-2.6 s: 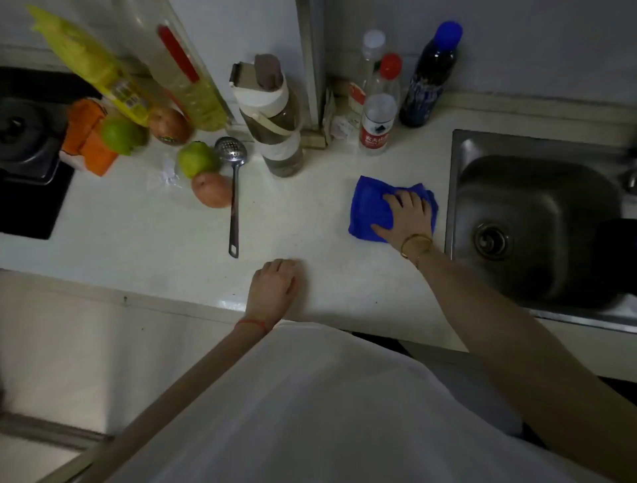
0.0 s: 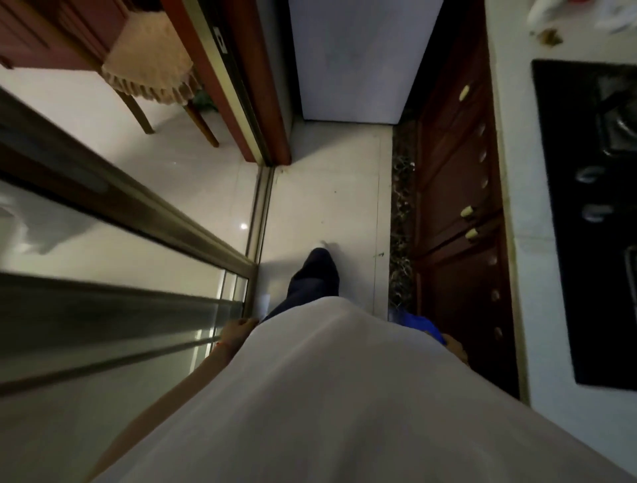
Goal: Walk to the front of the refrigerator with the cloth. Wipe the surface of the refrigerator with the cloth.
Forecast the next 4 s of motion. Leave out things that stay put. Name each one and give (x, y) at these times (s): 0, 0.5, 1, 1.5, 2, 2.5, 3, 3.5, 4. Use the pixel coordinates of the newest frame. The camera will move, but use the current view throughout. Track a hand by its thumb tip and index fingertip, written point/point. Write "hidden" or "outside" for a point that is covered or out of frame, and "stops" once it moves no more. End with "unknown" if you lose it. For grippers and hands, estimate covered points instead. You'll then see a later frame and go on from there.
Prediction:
blue cloth: (420, 327) (409, 186) (418, 74) outside outside outside outside outside outside
right hand: (425, 331)/(428, 343) (412, 181)/(423, 191) (418, 66)/(425, 77) outside unknown

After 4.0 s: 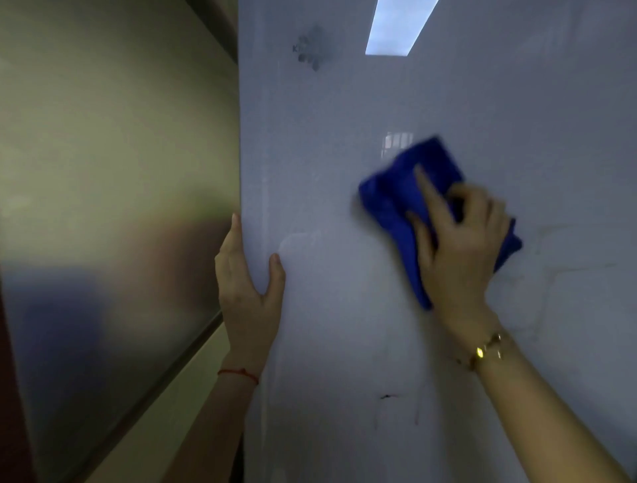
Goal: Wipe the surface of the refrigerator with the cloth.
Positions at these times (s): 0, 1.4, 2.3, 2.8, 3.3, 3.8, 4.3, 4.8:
blue cloth: (430, 211) (481, 179) (418, 370) (442, 295) (546, 276) (593, 262) (542, 248) (475, 273)
left hand: (270, 253)/(230, 220) (298, 253)/(275, 218) (276, 327)/(251, 296) (277, 325)/(252, 295) (327, 284)/(305, 253) (334, 283)/(312, 251) (334, 283)/(310, 251) (319, 309)/(294, 274)
right hand: (420, 200)/(429, 166) (475, 171)/(484, 133) (415, 362)/(405, 342) (437, 290)/(444, 262) (546, 271)/(561, 244) (592, 255)/(609, 226) (532, 241)/(541, 208) (465, 264)/(476, 235)

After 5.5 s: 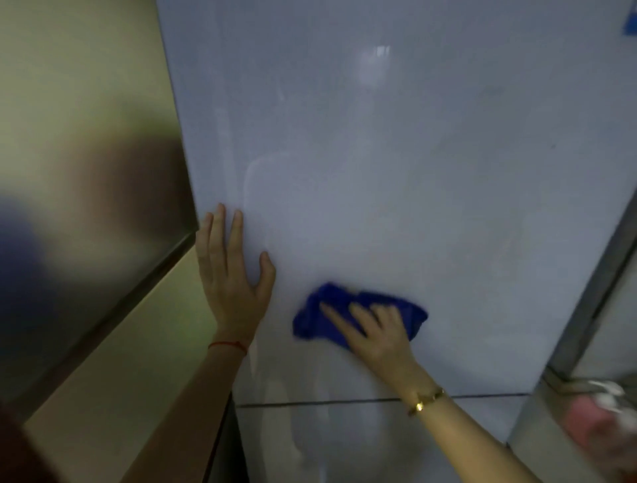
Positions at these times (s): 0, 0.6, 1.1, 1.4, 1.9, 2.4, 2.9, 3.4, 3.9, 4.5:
blue cloth: (353, 315) (446, 271) (427, 243) (467, 47) (470, 72) (436, 222) (459, 315) (391, 410) (341, 474) (369, 481)
left hand: (257, 247)/(231, 216) (286, 217)/(260, 183) (286, 215)/(261, 180) (287, 214)/(261, 181) (287, 214)/(262, 179) (278, 275)/(252, 244) (282, 332)/(257, 308) (293, 410)/(279, 388) (276, 458)/(261, 445) (273, 461)/(259, 447)
right hand: (345, 312)/(331, 299) (444, 267)/(447, 240) (423, 233)/(414, 211) (456, 35)/outside (465, 54)/(481, 14) (430, 216)/(431, 188) (456, 309)/(460, 288) (392, 405)/(391, 383) (331, 467)/(323, 467) (368, 471)/(362, 468)

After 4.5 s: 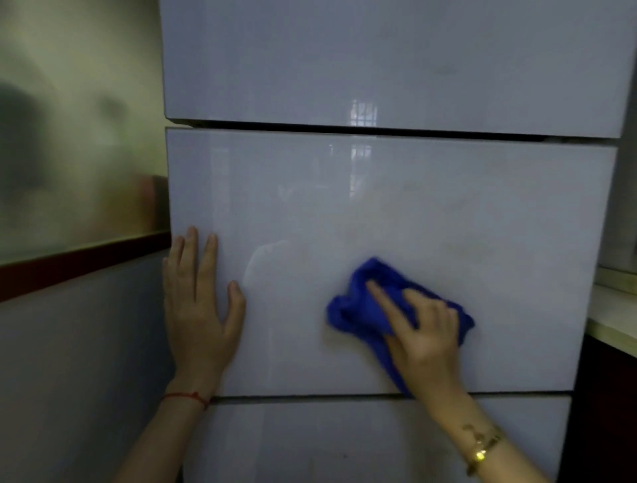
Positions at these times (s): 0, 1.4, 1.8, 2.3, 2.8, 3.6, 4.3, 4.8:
blue cloth: (390, 315) (332, 266) (383, 202) (397, 219) (467, 212) (343, 318) outside outside
left hand: (227, 278)/(205, 239) (229, 279)/(205, 241) (229, 278)/(205, 240) (230, 280)/(206, 240) (230, 279)/(205, 240) (231, 307)/(207, 268) (216, 475)/(192, 443) (217, 473)/(194, 438)
right hand: (386, 309)/(377, 280) (312, 264)/(308, 232) (368, 190)/(383, 157) (383, 208)/(400, 178) (463, 188)/(482, 173) (336, 308)/(323, 286) outside outside

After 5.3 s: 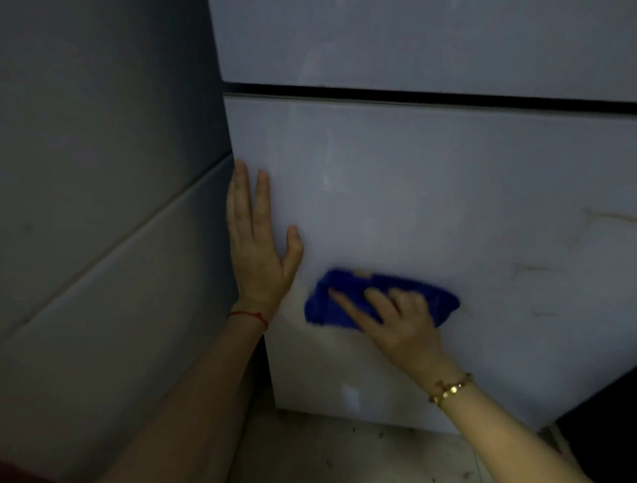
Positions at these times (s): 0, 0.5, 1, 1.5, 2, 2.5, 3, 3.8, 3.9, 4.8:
blue cloth: (374, 300) (364, 319) (461, 183) (471, 170) (527, 194) (564, 210) (569, 217) (507, 315) (560, 286) (447, 329)
left hand: (286, 215)/(252, 174) (284, 216)/(249, 174) (298, 189)/(233, 154) (297, 183)/(231, 154) (294, 186)/(228, 158) (296, 188)/(228, 158) (315, 207)/(270, 164) (371, 226)/(359, 182) (371, 225)/(358, 180) (345, 235)/(328, 193)
right hand: (370, 298)/(343, 288) (361, 316)/(329, 308) (436, 180)/(466, 131) (442, 169)/(477, 119) (508, 187)/(563, 147) (541, 202)/(602, 162) (559, 210)/(607, 173) (505, 316)/(523, 285) (551, 285)/(598, 257) (446, 330)/(445, 307)

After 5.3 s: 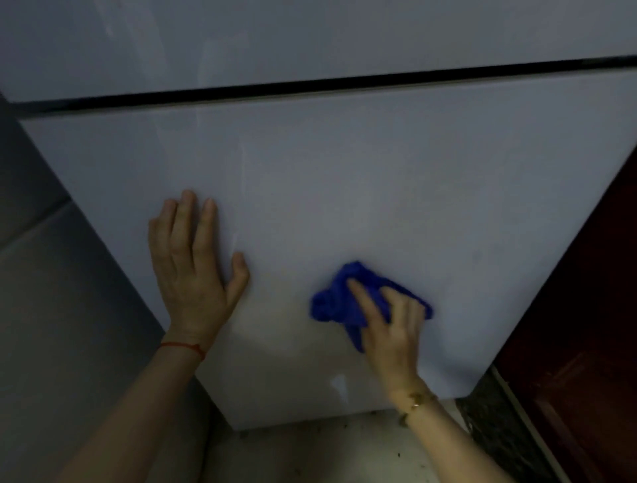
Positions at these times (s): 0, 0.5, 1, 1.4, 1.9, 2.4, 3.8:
blue cloth: (364, 303) (330, 308) (376, 298) (400, 248) (466, 185) (476, 161) (379, 245)
right hand: (374, 301)/(361, 277) (332, 306)/(310, 292) (370, 305)/(390, 270) (392, 244)/(422, 215) (463, 179)/(495, 167) (477, 153)/(512, 146) (381, 239)/(397, 215)

